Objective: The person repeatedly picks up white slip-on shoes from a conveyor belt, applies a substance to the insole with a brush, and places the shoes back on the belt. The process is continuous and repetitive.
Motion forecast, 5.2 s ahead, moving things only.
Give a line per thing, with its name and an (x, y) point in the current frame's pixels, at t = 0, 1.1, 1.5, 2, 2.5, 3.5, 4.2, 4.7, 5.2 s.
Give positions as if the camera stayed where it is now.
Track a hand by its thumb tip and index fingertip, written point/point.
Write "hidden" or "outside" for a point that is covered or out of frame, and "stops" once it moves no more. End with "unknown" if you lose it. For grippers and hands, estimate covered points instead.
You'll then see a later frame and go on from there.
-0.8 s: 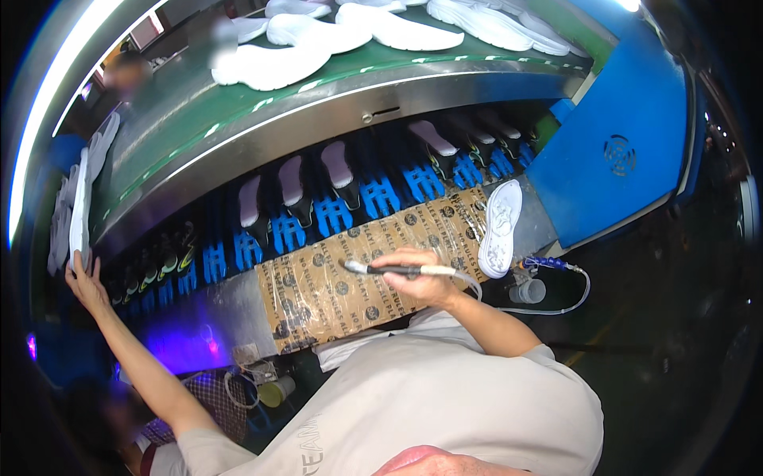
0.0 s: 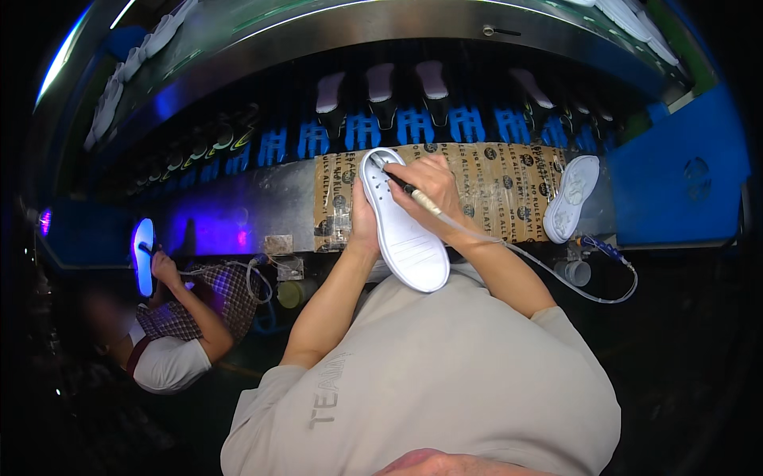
glue brush with hose: (408, 188) (428, 226) (423, 227) (451, 203) (481, 203) (458, 195) (474, 179) (442, 189) (412, 202)
white shoe sole: (401, 223) (354, 157) (390, 153) (373, 181) (358, 192) (166, 26) (161, 24) hidden hidden
white shoe sole: hidden hidden hidden hidden hidden hidden (207, 59) (397, 233) (396, 211)
left hand: (355, 177)/(394, 166) (289, 104)/(362, 90) (401, 75)/(416, 103) (426, 128)/(410, 147) (395, 127)/(384, 150) (164, 48)/(141, 51) (136, 122)/(153, 98) (353, 191)/(410, 188) (351, 167)/(393, 153)
right hand: (393, 186)/(389, 172) (416, 253)/(402, 235) (413, 237)/(392, 222) (437, 217)/(416, 204) (467, 226)/(450, 205) (451, 199)/(448, 185) (464, 180)/(461, 168) (431, 198)/(424, 183) (403, 202)/(392, 187)

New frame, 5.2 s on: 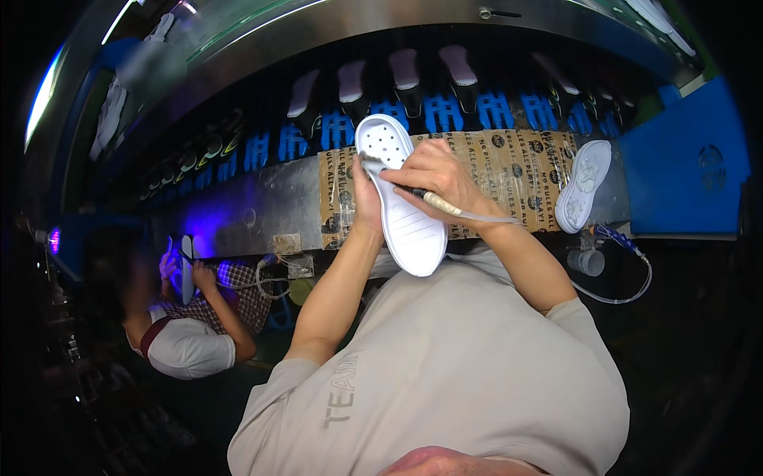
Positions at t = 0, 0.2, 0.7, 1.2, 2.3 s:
glue brush with hose: (411, 187) (418, 183) (417, 209) (424, 199) (478, 174)
white shoe sole: (399, 198) (391, 186) (353, 151) (381, 122) (353, 177)
left hand: (353, 154)/(396, 139) (342, 146)/(386, 126) (299, 119)/(354, 96) (354, 57)/(408, 72) (388, 114)/(383, 141)
right hand: (402, 187)/(390, 171) (402, 185)/(391, 169) (402, 223)/(387, 209) (413, 222)/(393, 206) (463, 197)/(444, 181)

